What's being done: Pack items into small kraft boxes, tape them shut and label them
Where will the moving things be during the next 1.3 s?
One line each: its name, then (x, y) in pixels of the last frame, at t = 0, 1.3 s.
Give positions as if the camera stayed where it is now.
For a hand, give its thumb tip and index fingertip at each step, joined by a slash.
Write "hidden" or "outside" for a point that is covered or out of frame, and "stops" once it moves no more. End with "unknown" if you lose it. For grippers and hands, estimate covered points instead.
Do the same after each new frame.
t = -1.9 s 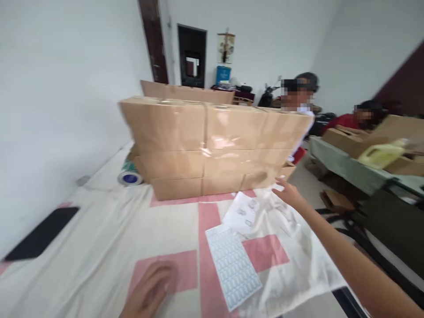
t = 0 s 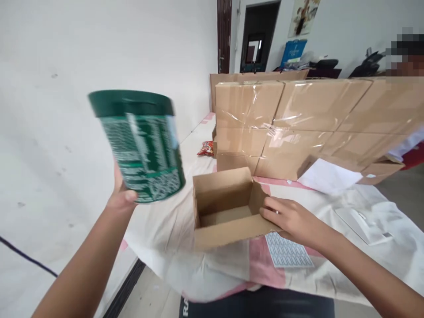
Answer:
green cylindrical canister: (140, 146) (241, 243)
small kraft box: (229, 208) (239, 238)
left hand: (129, 189)/(126, 144) (217, 231)/(221, 208)
right hand: (279, 217)/(266, 220) (280, 251)/(278, 227)

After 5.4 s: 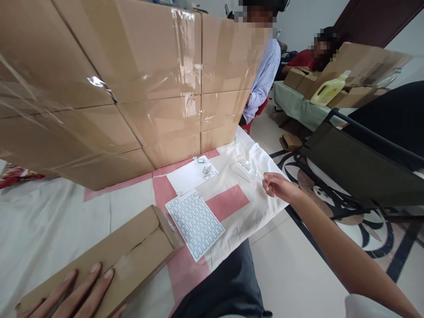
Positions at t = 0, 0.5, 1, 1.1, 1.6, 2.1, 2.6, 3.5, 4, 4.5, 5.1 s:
small kraft box: hidden (96, 277) (96, 277) (96, 277) (91, 281) (102, 273) (107, 269) (103, 276) stops
strip of clear tape: (260, 178) (221, 228) outside outside outside outside outside outside stops
right hand: (263, 177)/(269, 184) (186, 280)/(204, 286) (149, 265)/(162, 267) (140, 252)/(144, 251) (112, 274)/(100, 254) (113, 272)/(100, 255) (114, 272)/(96, 258) (194, 221)/(200, 203) (210, 209)/(207, 198) (211, 214)/(211, 218) (218, 232)/(217, 237)

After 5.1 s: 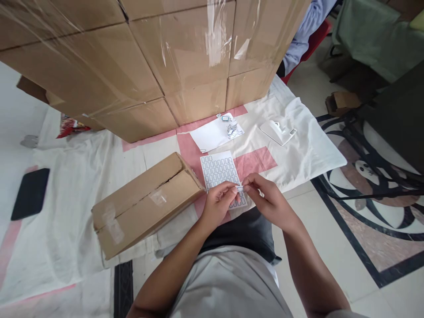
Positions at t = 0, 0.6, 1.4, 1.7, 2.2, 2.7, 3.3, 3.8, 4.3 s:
small blue-bordered label: (240, 188) (243, 199) (253, 203) (253, 200) (249, 203) (250, 204) (245, 203) stops
left hand: (238, 187)/(239, 194) (240, 195)/(239, 205) (256, 206)/(254, 205) (248, 206)/(248, 207) (244, 205)/(244, 212) (240, 205)/(243, 207) (240, 208)/(240, 212) stops
right hand: (246, 186)/(244, 191) (247, 199)/(250, 210) (257, 200)/(261, 217) (255, 198)/(258, 213) (252, 202)/(256, 217) (255, 198)/(263, 216) (249, 204)/(248, 212) stops

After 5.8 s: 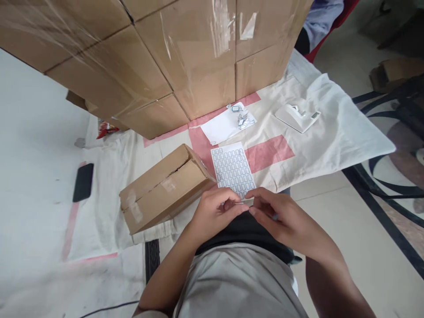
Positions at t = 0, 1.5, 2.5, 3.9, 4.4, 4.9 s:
small kraft box: (164, 190) (171, 185) (169, 185) stops
small blue-bordered label: (247, 202) (205, 179) (205, 176) (204, 176) stops
left hand: (250, 207)/(239, 211) (172, 199)/(167, 173) stops
right hand: (251, 210)/(246, 208) (208, 179)/(208, 181) (210, 175)/(214, 176) (215, 171)/(211, 178) (206, 175)/(208, 175) (203, 167)/(208, 174)

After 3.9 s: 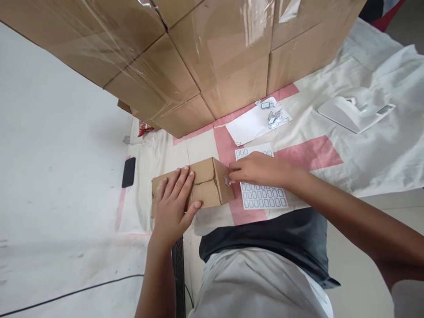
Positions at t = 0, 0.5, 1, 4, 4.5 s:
small kraft box: (125, 107) (125, 107) (125, 107) (125, 102) (95, 154)
red snack packet: (146, 129) (146, 129) (146, 129) hidden (123, 179)
right hand: (239, 175)/(234, 181) (229, 178)/(231, 178) (227, 170)/(232, 177) (118, 117)/(131, 108) (134, 170)/(138, 170)

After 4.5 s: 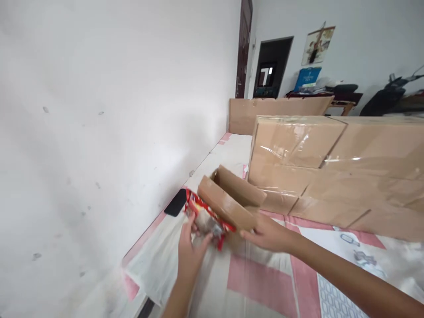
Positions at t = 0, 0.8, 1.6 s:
small kraft box: (230, 200) (337, 308) (352, 304)
red snack packet: (207, 221) hidden (326, 293)
right hand: (242, 230)/(240, 229) outside outside

